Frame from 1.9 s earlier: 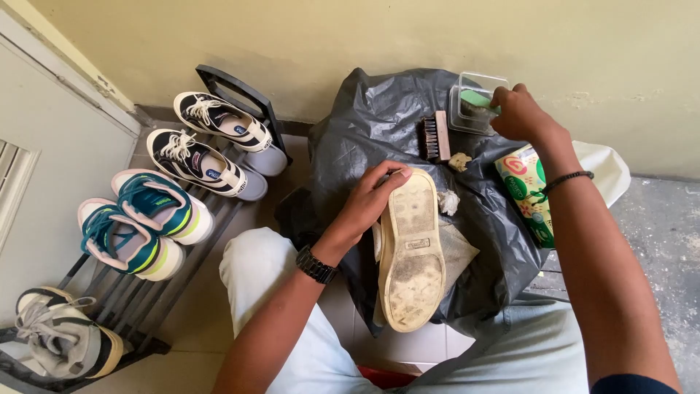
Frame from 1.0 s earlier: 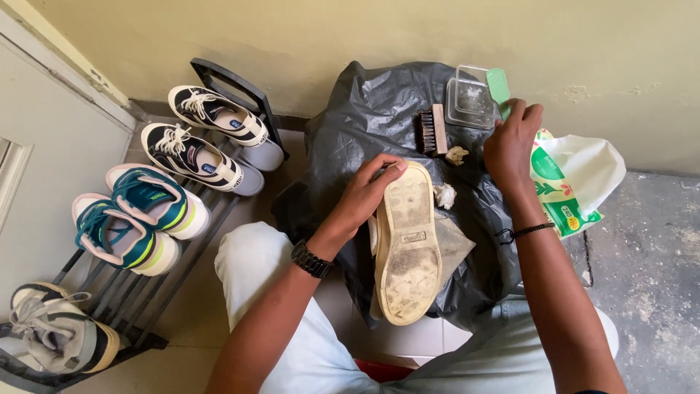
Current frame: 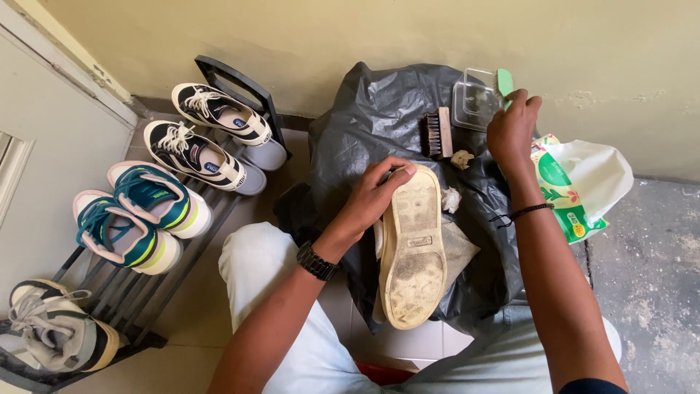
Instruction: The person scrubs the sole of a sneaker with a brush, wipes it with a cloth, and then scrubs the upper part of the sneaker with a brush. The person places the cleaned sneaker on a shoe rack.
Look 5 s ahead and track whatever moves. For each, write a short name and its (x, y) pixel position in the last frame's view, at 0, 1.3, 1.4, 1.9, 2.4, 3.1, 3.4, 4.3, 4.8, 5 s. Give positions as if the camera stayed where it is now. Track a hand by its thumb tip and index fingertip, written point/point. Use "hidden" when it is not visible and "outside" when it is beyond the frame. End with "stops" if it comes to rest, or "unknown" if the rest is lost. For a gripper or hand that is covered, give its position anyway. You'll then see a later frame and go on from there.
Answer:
green plastic brush: (507, 97) (505, 97) (505, 96) (504, 98) (497, 104) (500, 110) (528, 99) (507, 129) (507, 140) (523, 130)
right hand: (503, 113)/(510, 102) (501, 115)/(508, 105) (500, 116)/(508, 105) (502, 115)/(508, 106) (500, 114)/(509, 105) (513, 123)/(510, 111) (539, 104)/(537, 102) (516, 147)/(522, 135) (502, 150)/(513, 138) (506, 147)/(523, 122)

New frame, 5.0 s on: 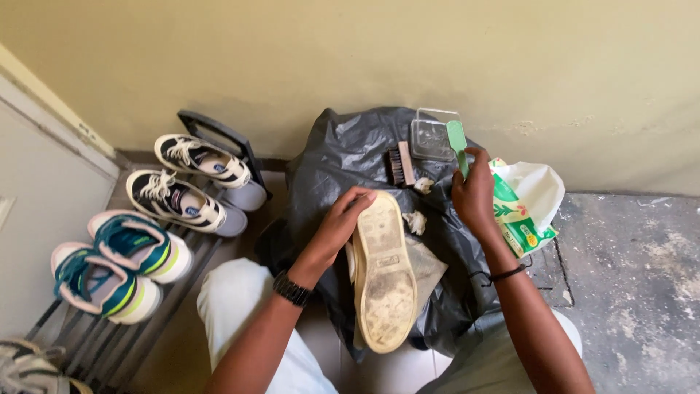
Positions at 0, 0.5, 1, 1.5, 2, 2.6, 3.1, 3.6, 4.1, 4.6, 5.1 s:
green plastic brush: (462, 155) (458, 142) (453, 142) (455, 146) (463, 173) (454, 190) (448, 202) stops
wooden block brush with dark bristles: (401, 164) (401, 164) (401, 164) (401, 164) (401, 164) (401, 164) (389, 158) (447, 106) (436, 125) stops
right hand: (455, 171)/(466, 149) (453, 166)/(457, 148) (450, 163)/(458, 147) (453, 159)/(459, 148) (462, 196)/(464, 188) (422, 175)/(428, 175) (392, 165)/(402, 161) (445, 118)/(457, 107) (441, 134)/(446, 125) stops

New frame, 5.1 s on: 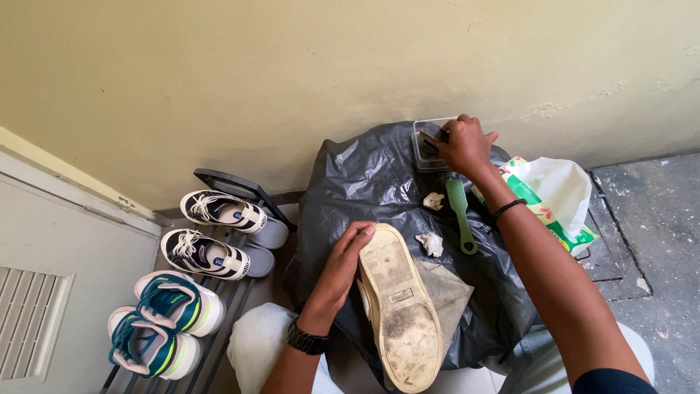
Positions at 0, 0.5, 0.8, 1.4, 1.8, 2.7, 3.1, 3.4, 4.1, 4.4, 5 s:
cream-soled sneaker: (400, 305) (396, 304) (394, 305) (388, 308) (385, 307) (389, 305) (388, 301) stops
wooden block brush with dark bristles: (434, 137) (457, 134) (435, 222) (369, 311) (362, 314) (375, 281) (390, 338) (398, 324) (419, 355) (392, 269) (420, 347)
right hand: (444, 145)/(445, 134) (463, 141)/(469, 126) (459, 222)/(451, 198) (371, 302)/(380, 270) (354, 303)/(376, 275) (379, 264)/(405, 273) (395, 329)/(418, 332) (399, 314)/(422, 316) (423, 352)/(445, 343) (393, 264)/(415, 258) (425, 342)/(446, 334)

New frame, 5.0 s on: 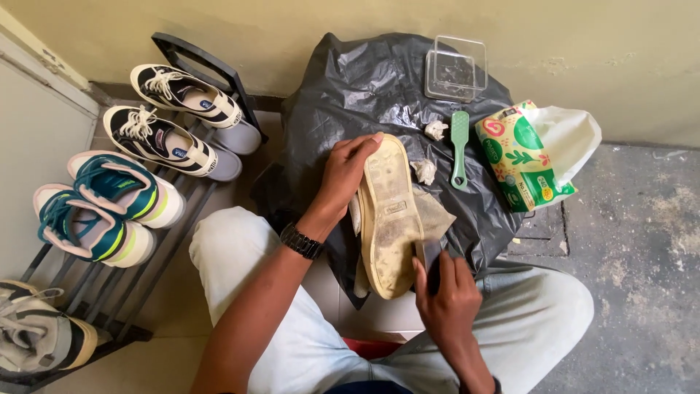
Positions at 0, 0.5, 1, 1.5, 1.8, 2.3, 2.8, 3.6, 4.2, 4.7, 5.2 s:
wooden block brush with dark bristles: (430, 262) (393, 276) (414, 208) (412, 262) (402, 214) (399, 276) (392, 266) (389, 252) (401, 185) (425, 208) (402, 223)
right hand: (416, 262)/(437, 257) (381, 280)/(403, 267) (397, 214)/(421, 207) (397, 264)/(417, 257) (389, 215)/(412, 209) (387, 278)/(406, 270) (379, 270)/(398, 269) (375, 257)/(397, 249) (389, 189)/(411, 185) (408, 213)/(429, 210) (388, 229)/(411, 220)

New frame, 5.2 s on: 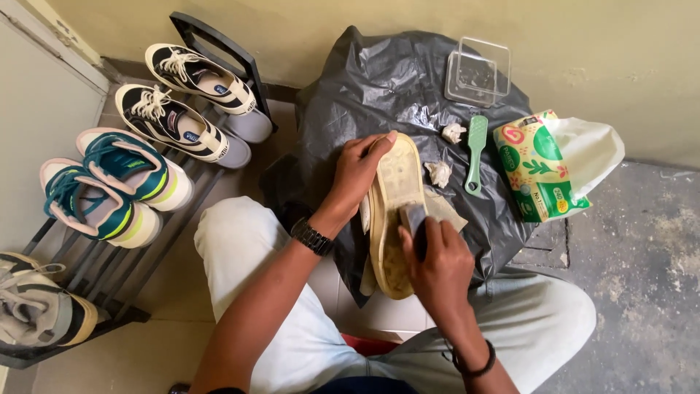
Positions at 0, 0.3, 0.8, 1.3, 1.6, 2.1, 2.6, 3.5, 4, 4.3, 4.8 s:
wooden block brush with dark bristles: (415, 225) (420, 206) (423, 239) (427, 169) (434, 252) (427, 191) (414, 195) (407, 165) (410, 214) (404, 165) (422, 199)
left hand: (395, 131)/(392, 128) (400, 132)/(397, 126) (397, 129)/(397, 126) (397, 133)/(395, 127) (394, 141)/(399, 136) (393, 133)/(390, 130) (396, 135)/(393, 130) (383, 130)/(383, 140) (395, 125)/(393, 135) (390, 121)/(399, 123) (386, 124)/(387, 133)
right hand: (400, 231)/(424, 223) (406, 208)/(430, 206) (408, 242)/(429, 238) (411, 172)/(435, 174) (421, 253)/(440, 255) (409, 192)/(432, 192) (399, 196)/(422, 197) (395, 167)/(417, 164) (394, 219)/(417, 214) (386, 167)/(411, 166) (406, 202)/(430, 198)

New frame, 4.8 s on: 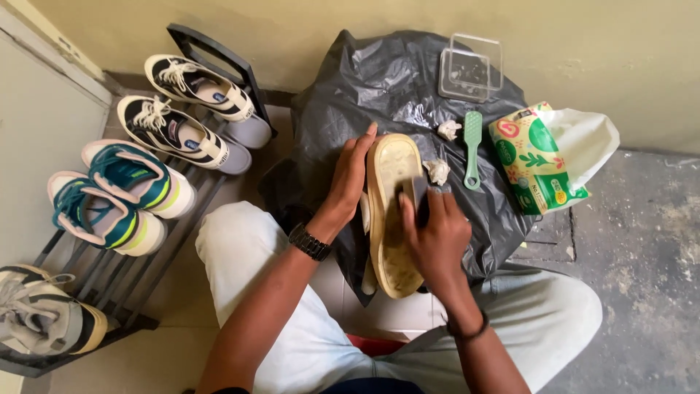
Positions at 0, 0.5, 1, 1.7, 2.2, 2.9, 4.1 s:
cream-soled sneaker: (396, 216) (395, 217) (398, 220) (401, 219) (404, 220) (403, 221) (335, 201)
wooden block brush with dark bristles: (417, 198) (420, 245) (439, 157) (444, 158) (493, 240) (500, 205) (489, 213)
dirty beige cloth: (448, 220) (448, 220) (448, 220) (448, 220) (448, 220) (448, 220) (414, 226)
left hand: (376, 126)/(380, 135) (374, 129)/(381, 132) (365, 136)/(368, 126) (374, 133)/(377, 139) (379, 127)/(402, 139) (369, 132)/(387, 136) (250, 104)/(296, 123)
right hand: (401, 202)/(424, 197) (405, 249)/(425, 245) (405, 159)/(428, 162) (409, 162)/(431, 160) (462, 243)/(481, 245) (483, 202)/(489, 190) (381, 288)/(382, 292)

